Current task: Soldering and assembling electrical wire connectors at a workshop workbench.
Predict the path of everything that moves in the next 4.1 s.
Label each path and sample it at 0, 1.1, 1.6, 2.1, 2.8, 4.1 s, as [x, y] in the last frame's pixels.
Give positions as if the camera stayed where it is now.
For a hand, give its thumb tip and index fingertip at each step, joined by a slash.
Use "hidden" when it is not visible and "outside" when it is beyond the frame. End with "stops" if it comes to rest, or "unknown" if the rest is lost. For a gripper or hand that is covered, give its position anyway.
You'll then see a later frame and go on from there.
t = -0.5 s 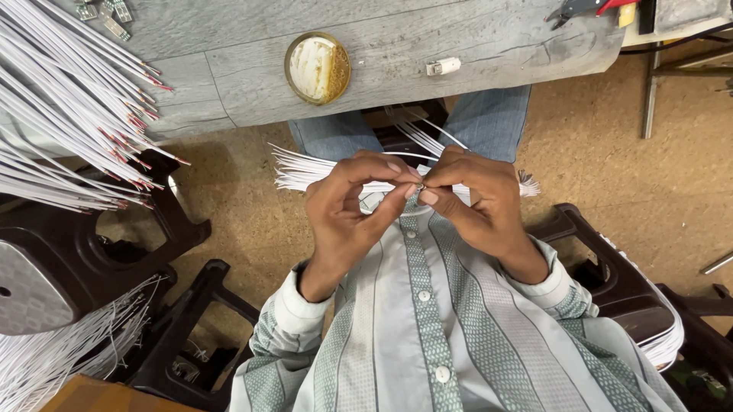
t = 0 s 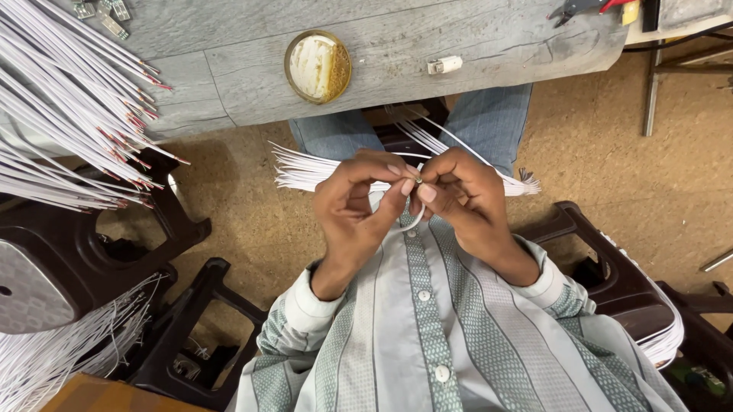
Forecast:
single white cable with stripped end: [417, 220] [420, 223] [422, 219] [421, 225] [421, 229] [431, 143]
left hand: [405, 183]/[394, 168] [410, 189]/[389, 159] [400, 182]/[384, 142] [415, 180]/[401, 154] [416, 188]/[392, 136] outside
right hand: [424, 188]/[423, 182] [420, 198]/[422, 197] [432, 186]/[434, 186] [431, 185]/[428, 187] [431, 190]/[430, 194] [493, 77]/[491, 77]

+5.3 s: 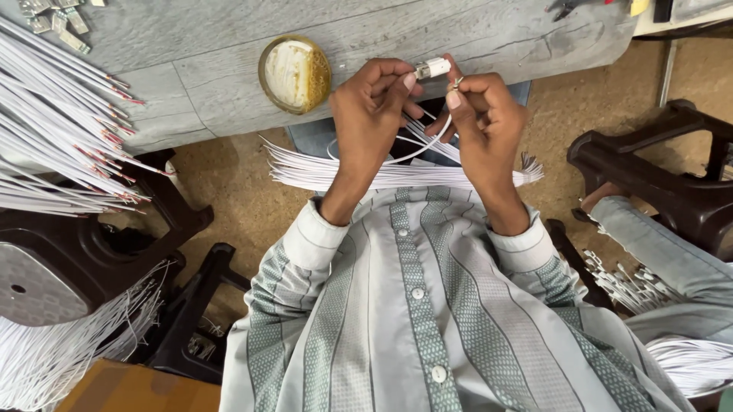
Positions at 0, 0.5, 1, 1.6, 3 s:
single white cable with stripped end: [419, 151] [419, 144] [392, 167] [400, 176] [235, 160]
left hand: [408, 77]/[410, 68] [417, 111]/[401, 86] [405, 164]/[400, 155] [411, 183]/[406, 175] [301, 97]/[303, 91]
right hand: [453, 93]/[456, 90] [451, 106]/[454, 109] [429, 147]/[438, 134] [410, 161]/[420, 151] [497, 84]/[490, 92]

